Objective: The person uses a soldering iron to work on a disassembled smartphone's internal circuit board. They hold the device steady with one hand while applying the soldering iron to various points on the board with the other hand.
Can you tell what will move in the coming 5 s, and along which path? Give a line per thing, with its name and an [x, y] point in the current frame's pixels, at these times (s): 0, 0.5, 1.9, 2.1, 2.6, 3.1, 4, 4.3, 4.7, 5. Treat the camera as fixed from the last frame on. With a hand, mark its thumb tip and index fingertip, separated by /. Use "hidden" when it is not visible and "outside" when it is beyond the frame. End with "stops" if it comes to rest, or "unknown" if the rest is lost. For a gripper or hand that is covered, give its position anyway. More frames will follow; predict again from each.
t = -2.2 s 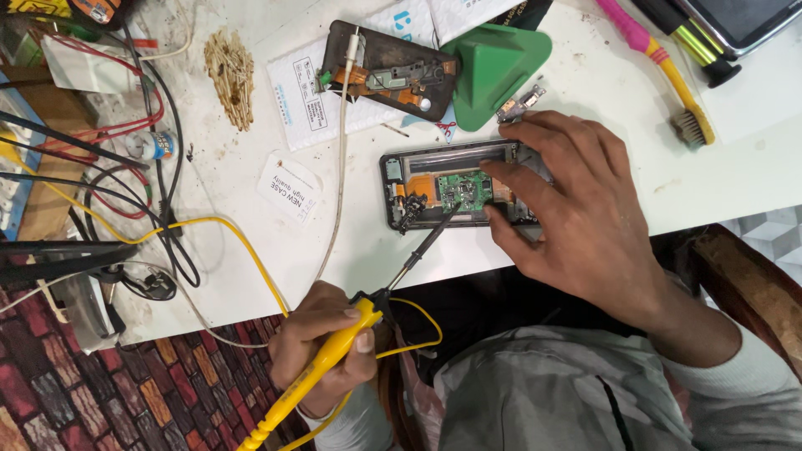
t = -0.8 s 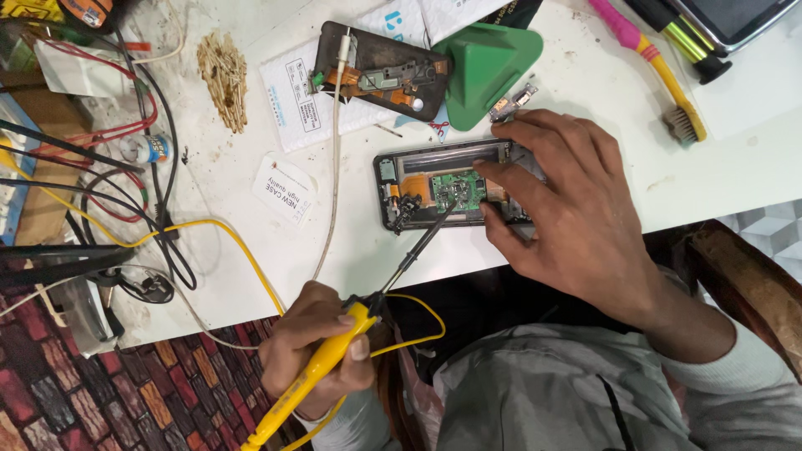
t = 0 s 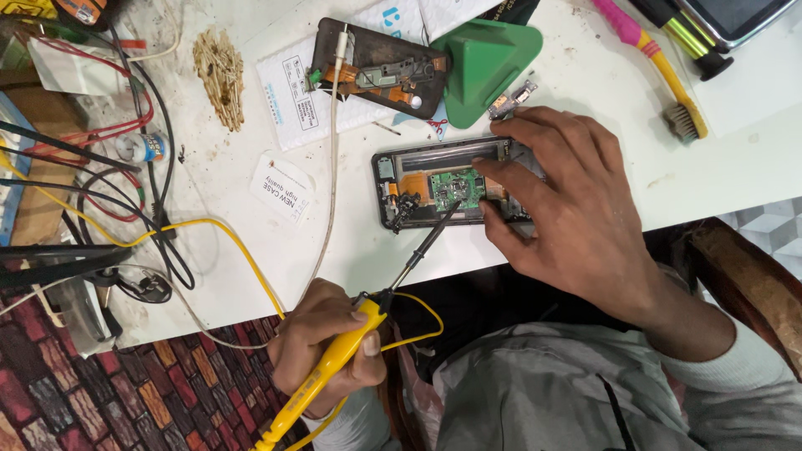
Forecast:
left hand: [369, 318]/[351, 312] [371, 318]/[352, 313] [368, 319]/[352, 313] [369, 320]/[356, 314] [369, 325]/[354, 318] [368, 325]/[352, 319] [368, 317]/[356, 312] [368, 317]/[354, 314] [372, 315]/[355, 310] [357, 328]/[341, 319]

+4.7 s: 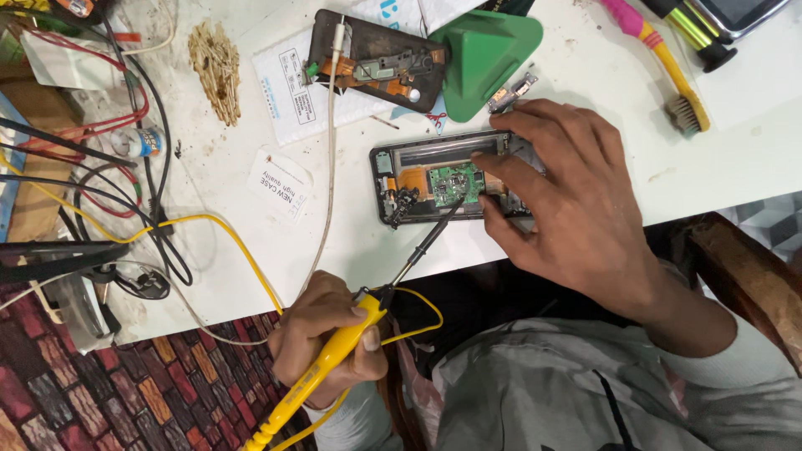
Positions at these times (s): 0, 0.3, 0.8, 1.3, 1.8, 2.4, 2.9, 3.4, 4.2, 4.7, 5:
yellow soldering iron: [346, 338] [331, 346] [270, 294] [273, 279] [257, 270] [174, 238] [179, 222] [190, 218] [188, 219] [177, 215] [179, 262]
left hand: [369, 311]/[352, 306] [353, 324]/[338, 314] [264, 298]/[255, 288] [267, 273]/[260, 261] [258, 257]/[249, 250] [172, 223]/[162, 218] [179, 211]/[174, 208] [195, 203]/[176, 196] [188, 206]/[177, 200] [178, 200]/[169, 196] [178, 247]/[162, 241]
right hand: [488, 204]/[486, 162] [488, 204]/[486, 159] [490, 203]/[488, 163] [500, 207]/[492, 164] [501, 227]/[492, 183] [505, 213]/[492, 166] [503, 218]/[497, 169] [506, 215]/[500, 165] [501, 217]/[498, 170] [502, 206]/[503, 158] [510, 206]/[505, 165]

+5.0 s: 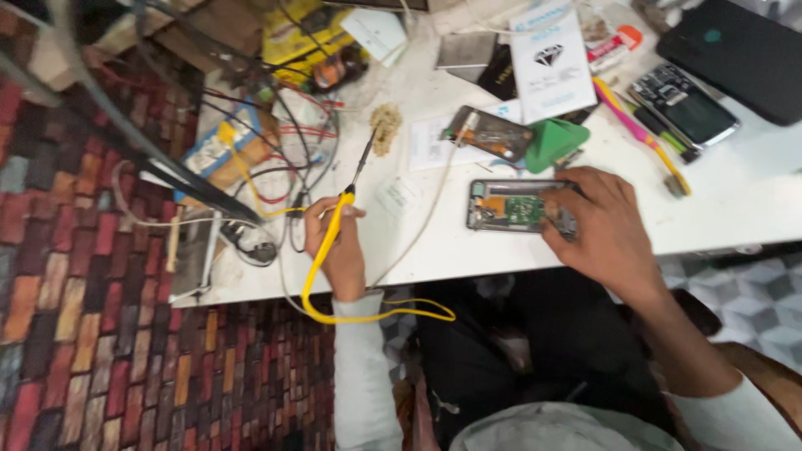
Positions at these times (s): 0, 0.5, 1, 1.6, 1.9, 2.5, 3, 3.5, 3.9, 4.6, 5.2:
yellow soldering iron: [338, 215] [424, 283] [422, 271] [415, 264] [414, 264] [416, 264] [423, 268] [437, 259] stops
left hand: [346, 205]/[337, 200] [434, 280]/[426, 269] [431, 265]/[426, 257] [426, 258]/[420, 250] [423, 257]/[418, 250] [426, 259]/[421, 251] [436, 263]/[432, 254] [449, 256]/[446, 244] stops

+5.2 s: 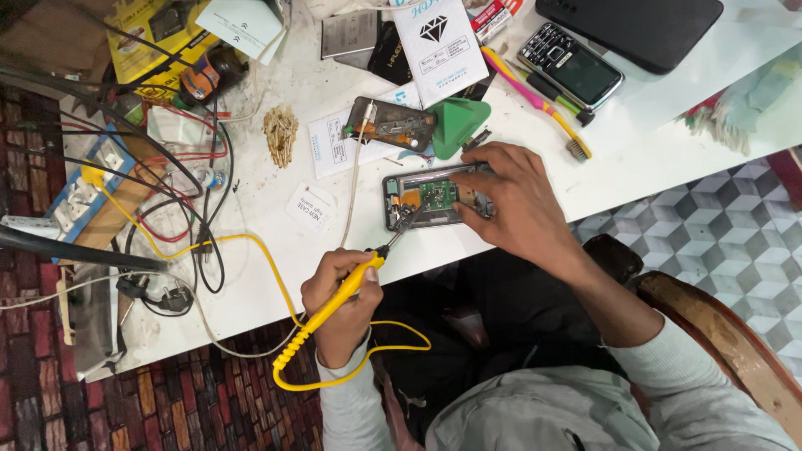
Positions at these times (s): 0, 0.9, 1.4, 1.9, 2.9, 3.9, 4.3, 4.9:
yellow soldering iron: [357, 276] [357, 272] [359, 270] [356, 276] [357, 277] [371, 268] stops
left hand: [371, 267]/[364, 256] [372, 262]/[364, 250] [372, 259]/[365, 248] [371, 261]/[364, 251] [370, 264]/[363, 254] [385, 256]/[380, 245] stops

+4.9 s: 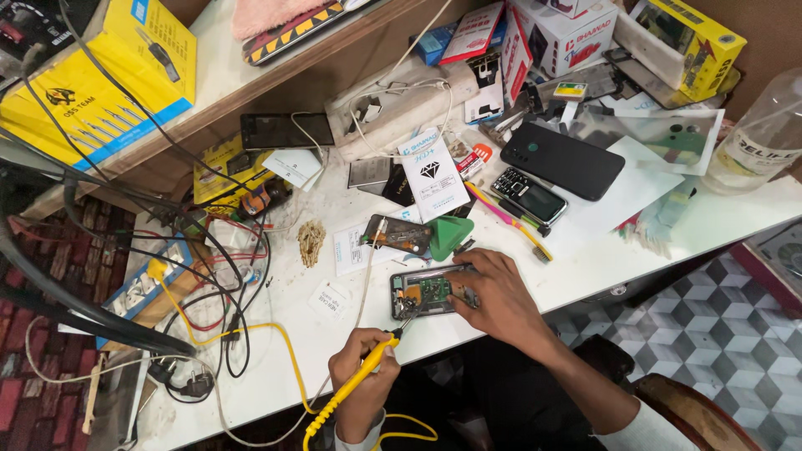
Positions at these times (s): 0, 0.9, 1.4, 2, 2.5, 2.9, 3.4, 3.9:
yellow soldering iron: [376, 355] [365, 381] [368, 366] [371, 367] [373, 369] [372, 365] [368, 361] [364, 356]
left hand: [387, 345]/[382, 333] [373, 371]/[369, 362] [371, 360]/[368, 353] [371, 360]/[370, 353] [374, 362]/[372, 353] [375, 359]/[376, 346] [370, 356]/[374, 344] [377, 351]/[368, 336]

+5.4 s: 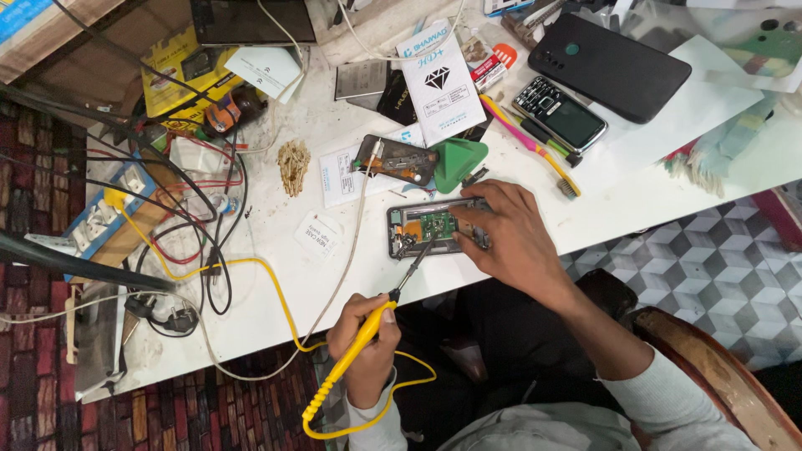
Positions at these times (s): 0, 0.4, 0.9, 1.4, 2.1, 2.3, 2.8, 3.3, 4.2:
yellow soldering iron: [372, 322] [373, 321] [374, 321] [357, 296] [362, 284] [363, 282] [357, 284] [350, 304] [352, 296]
left hand: [388, 306]/[382, 297] [386, 307]/[382, 298] [389, 307]/[383, 298] [363, 287]/[357, 279] [366, 274]/[359, 269] [366, 274]/[360, 269] [363, 277]/[356, 270] [364, 291]/[361, 285] [366, 280]/[363, 276]

